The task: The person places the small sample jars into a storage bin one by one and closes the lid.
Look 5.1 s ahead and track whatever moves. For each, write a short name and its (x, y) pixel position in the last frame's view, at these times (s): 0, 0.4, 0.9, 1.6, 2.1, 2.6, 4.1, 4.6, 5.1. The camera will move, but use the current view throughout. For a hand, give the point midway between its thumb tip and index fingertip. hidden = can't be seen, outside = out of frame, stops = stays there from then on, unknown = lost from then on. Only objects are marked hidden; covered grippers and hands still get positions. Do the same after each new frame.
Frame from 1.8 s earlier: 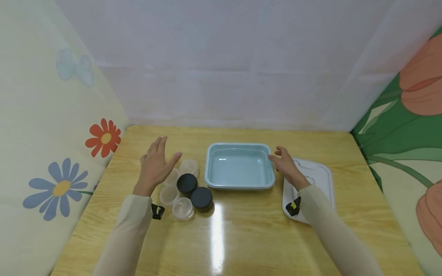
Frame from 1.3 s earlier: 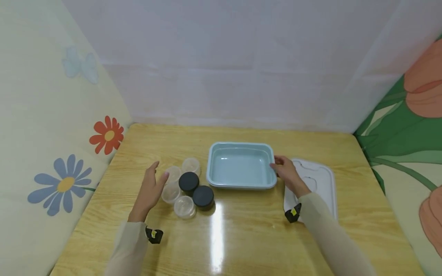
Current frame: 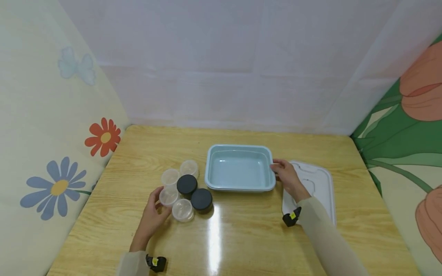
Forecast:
small clear plastic jar: (169, 197) (169, 198) (167, 198) (155, 193) (160, 183) (174, 177) (227, 153) (244, 156) (250, 157)
left hand: (160, 197) (162, 196) (160, 196) (148, 191) (153, 181) (166, 175) (222, 151) (238, 154) (244, 157)

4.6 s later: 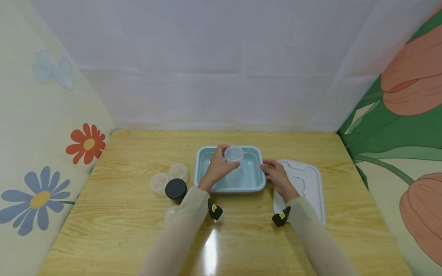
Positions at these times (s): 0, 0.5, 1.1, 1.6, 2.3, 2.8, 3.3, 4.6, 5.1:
small clear plastic jar: (233, 156) (240, 158) (243, 161) (246, 162) stops
left hand: (227, 155) (234, 158) (236, 162) (239, 163) (232, 162) (226, 158) (216, 157) (176, 167) (167, 184)

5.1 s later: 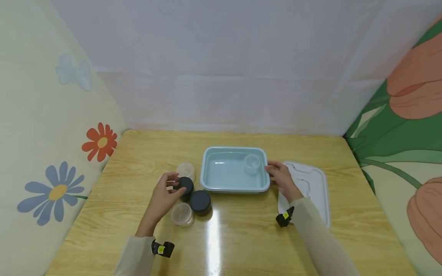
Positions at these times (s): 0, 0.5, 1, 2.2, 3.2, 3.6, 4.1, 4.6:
small clear plastic jar: (182, 215) (182, 215) (182, 214) (183, 215) (177, 207) (178, 199) (188, 185) (203, 174)
left hand: (175, 181) (171, 201) (176, 212) (177, 215) (171, 207) (173, 198) (183, 185) (198, 174)

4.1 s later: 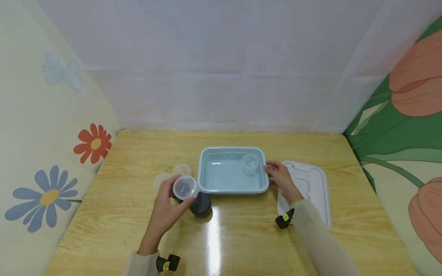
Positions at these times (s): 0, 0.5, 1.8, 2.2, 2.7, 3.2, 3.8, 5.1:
small clear plastic jar: (184, 189) (200, 177) (239, 170) (242, 172) (246, 175) (249, 177) stops
left hand: (179, 187) (195, 176) (234, 169) (236, 172) (239, 177) (242, 179) (243, 180) (233, 176)

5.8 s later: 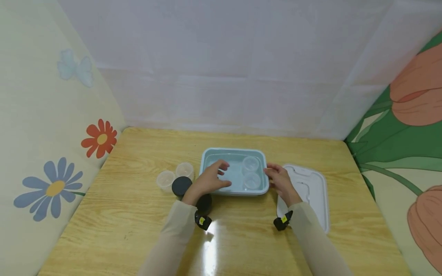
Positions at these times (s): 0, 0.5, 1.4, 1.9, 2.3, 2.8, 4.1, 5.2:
left hand: (223, 175) (211, 177) (178, 182) (168, 185) (170, 186) (173, 187) (181, 184) (176, 178)

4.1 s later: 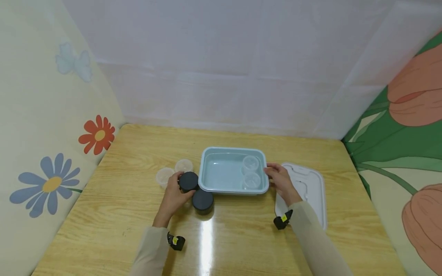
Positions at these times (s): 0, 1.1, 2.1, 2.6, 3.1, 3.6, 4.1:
small jar with black lid: (189, 182) (183, 176) (192, 163) (202, 159) (214, 156) (223, 157) (229, 159)
left hand: (181, 182) (175, 175) (184, 162) (195, 158) (207, 154) (215, 155) (222, 158)

